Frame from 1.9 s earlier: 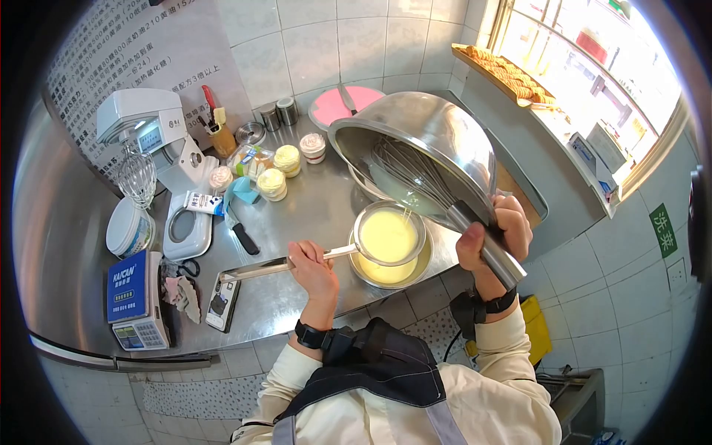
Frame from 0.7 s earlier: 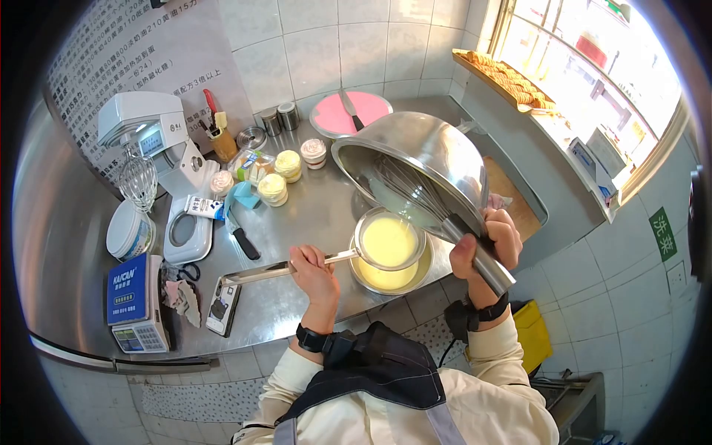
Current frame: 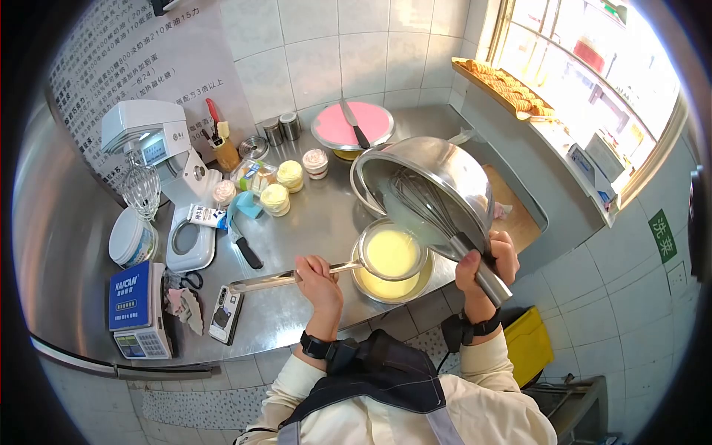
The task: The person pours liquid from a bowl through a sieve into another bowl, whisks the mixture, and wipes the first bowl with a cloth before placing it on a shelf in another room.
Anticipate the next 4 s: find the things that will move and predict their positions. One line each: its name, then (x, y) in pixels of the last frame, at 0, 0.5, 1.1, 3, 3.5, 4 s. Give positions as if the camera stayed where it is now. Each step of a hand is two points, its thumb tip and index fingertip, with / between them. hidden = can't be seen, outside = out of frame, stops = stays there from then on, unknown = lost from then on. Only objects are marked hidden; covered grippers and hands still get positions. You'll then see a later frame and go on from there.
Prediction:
small steel mixing bowl: (426, 198) (427, 202) (437, 195) (443, 174) (442, 174) (440, 169)
steel hand whisk: (452, 237) (455, 241) (468, 234) (521, 258) (520, 256) (490, 230)
long-handled metal sieve: (393, 251) (396, 255) (408, 254) (409, 241) stops
left hand: (297, 254)/(316, 273) (303, 253)/(321, 273) (317, 265)/(337, 284) (318, 251)/(337, 270) stops
right hand: (470, 246)/(489, 253) (473, 252)/(492, 257) (491, 243)/(505, 245) (503, 234)/(523, 229) (502, 233)/(522, 226) (501, 230)/(518, 227)

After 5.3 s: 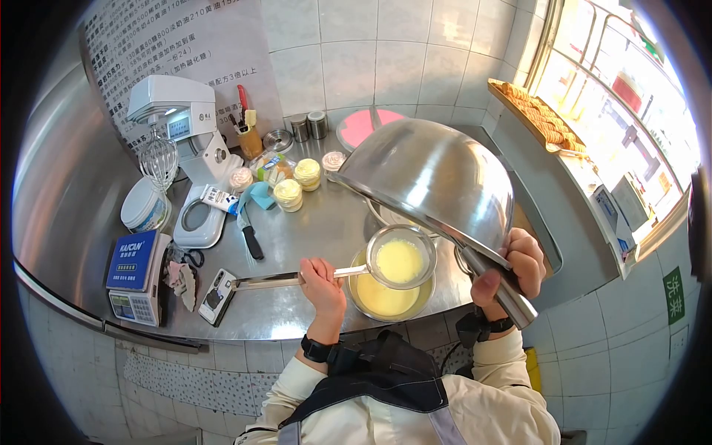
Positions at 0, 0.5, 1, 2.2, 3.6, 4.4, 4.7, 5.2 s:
small steel mixing bowl: (428, 189) (428, 189) (421, 199) (417, 202) (412, 206) stops
steel hand whisk: (473, 260) (471, 258) (457, 252) (450, 245) (443, 241) (443, 246) stops
right hand: (489, 264)/(511, 264) (488, 261)/(510, 263) (477, 269)/(500, 264) (471, 249)/(488, 254) (459, 248)/(476, 253) (462, 248)/(478, 255) (464, 247)/(480, 255) (466, 253)/(482, 258)

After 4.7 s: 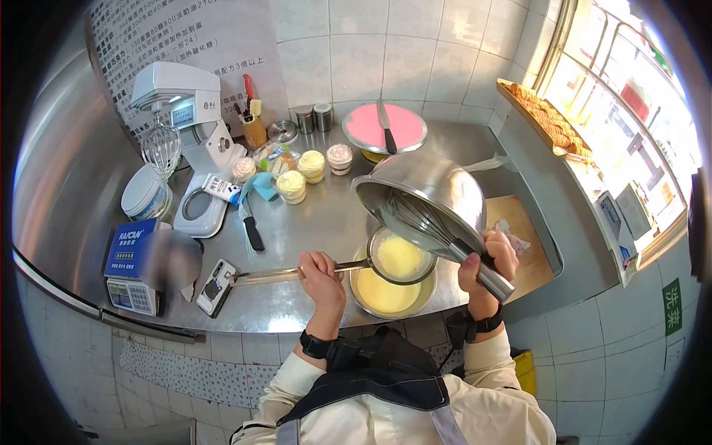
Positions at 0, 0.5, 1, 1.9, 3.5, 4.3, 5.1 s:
small steel mixing bowl: (422, 207) (423, 206) (431, 206) (429, 196) stops
right hand: (471, 247)/(486, 256) (472, 253)/(488, 259) (481, 257)/(497, 262) (482, 254)/(502, 254) (483, 258)/(505, 257) (483, 256)/(503, 256) (484, 250)/(502, 251)

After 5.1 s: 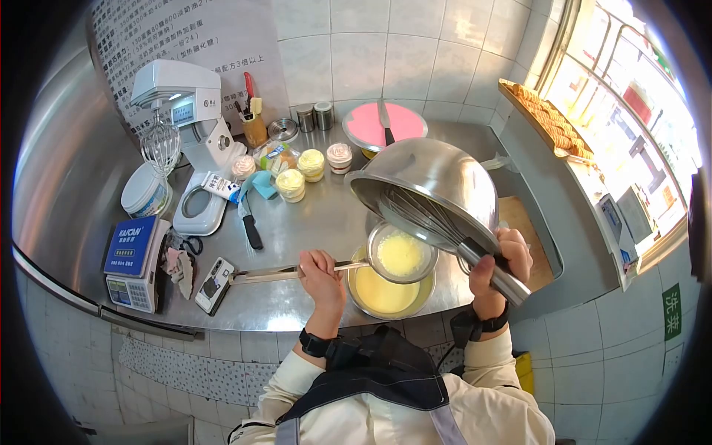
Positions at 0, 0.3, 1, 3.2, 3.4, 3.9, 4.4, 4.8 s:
small steel mixing bowl: (425, 197) (422, 197) (422, 196) (424, 209) (425, 211) (436, 187) (418, 200) (431, 205)
steel hand whisk: (459, 244) (456, 242) (455, 241) (454, 248) (457, 248) (476, 228) (450, 241) (459, 235)
right hand: (482, 253)/(501, 254) (481, 249)/(497, 254) (479, 248)/(495, 252) (475, 248)/(488, 252) (477, 247)/(490, 250) (511, 233)/(520, 240) (476, 242)/(490, 247) (493, 238)/(495, 243)

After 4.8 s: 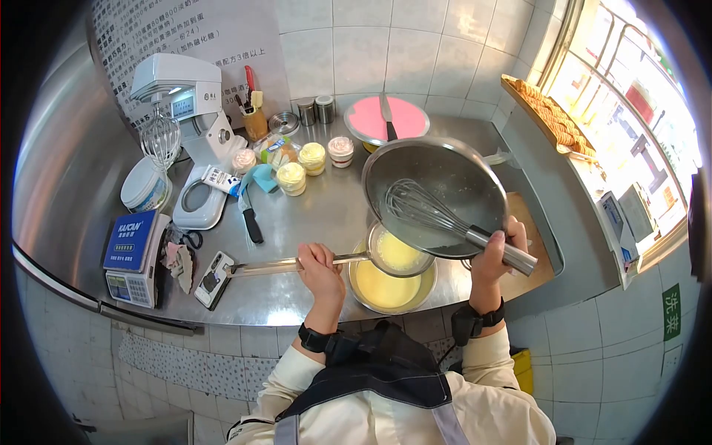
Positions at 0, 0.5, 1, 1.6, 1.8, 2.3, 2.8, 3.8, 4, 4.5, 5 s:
small steel mixing bowl: (435, 198) (461, 194) (496, 244) (500, 274) (499, 263) stops
steel hand whisk: (462, 229) (474, 227) (503, 262) (507, 289) (506, 281) (530, 277) (435, 272) (437, 259) (447, 255) (451, 255) (451, 252)
long-handled metal sieve: (400, 249) (402, 251) (401, 252) (393, 253) (396, 254) (397, 255) (388, 257) (397, 252) (400, 249) stops
left hand: (301, 242)/(320, 263) (306, 241)/(321, 262) (306, 238)/(316, 261) (302, 239)/(311, 260) (305, 238)/(314, 260) (306, 239)/(316, 262) (291, 240)/(302, 267) (304, 239)/(314, 261) (305, 234)/(315, 256) (311, 233)/(320, 256) (312, 233)/(321, 255)
right hand: (496, 233)/(497, 237) (514, 231)/(509, 238) (527, 270)/(520, 265) (530, 294)/(524, 290) (532, 285)/(524, 280) (555, 288)/(542, 281) (451, 284)/(445, 273) (441, 260)/(438, 256) (447, 258)/(446, 254) (453, 259)/(453, 256) (452, 260)/(452, 257)

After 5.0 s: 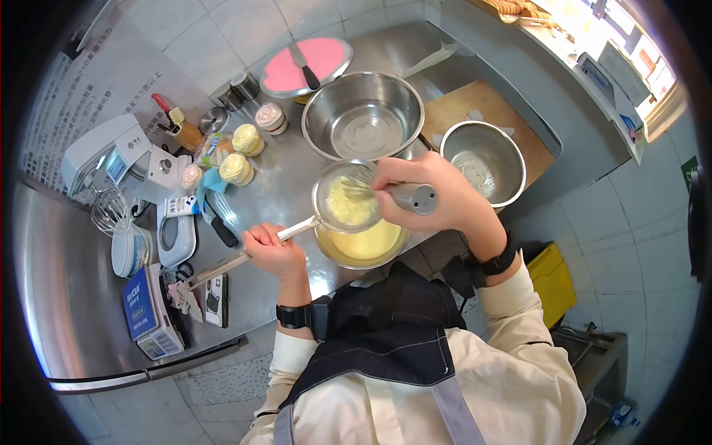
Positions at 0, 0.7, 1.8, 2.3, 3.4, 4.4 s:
steel hand whisk: (384, 191) (388, 214) (359, 220) (366, 228) (382, 219) (365, 206)
long-handled metal sieve: (350, 197) (355, 213) (346, 208) (346, 211) (348, 213) (338, 207)
left hand: (246, 229)/(265, 245) (245, 236)/(263, 255) (244, 237)/(262, 256) (242, 239)/(262, 257) (245, 242)/(264, 259) (238, 244)/(258, 260)
right hand: (389, 202)/(387, 197) (392, 216)/(389, 210) (374, 227)/(373, 216) (377, 231)/(373, 221) (386, 218)/(385, 207) (367, 214)/(368, 206)

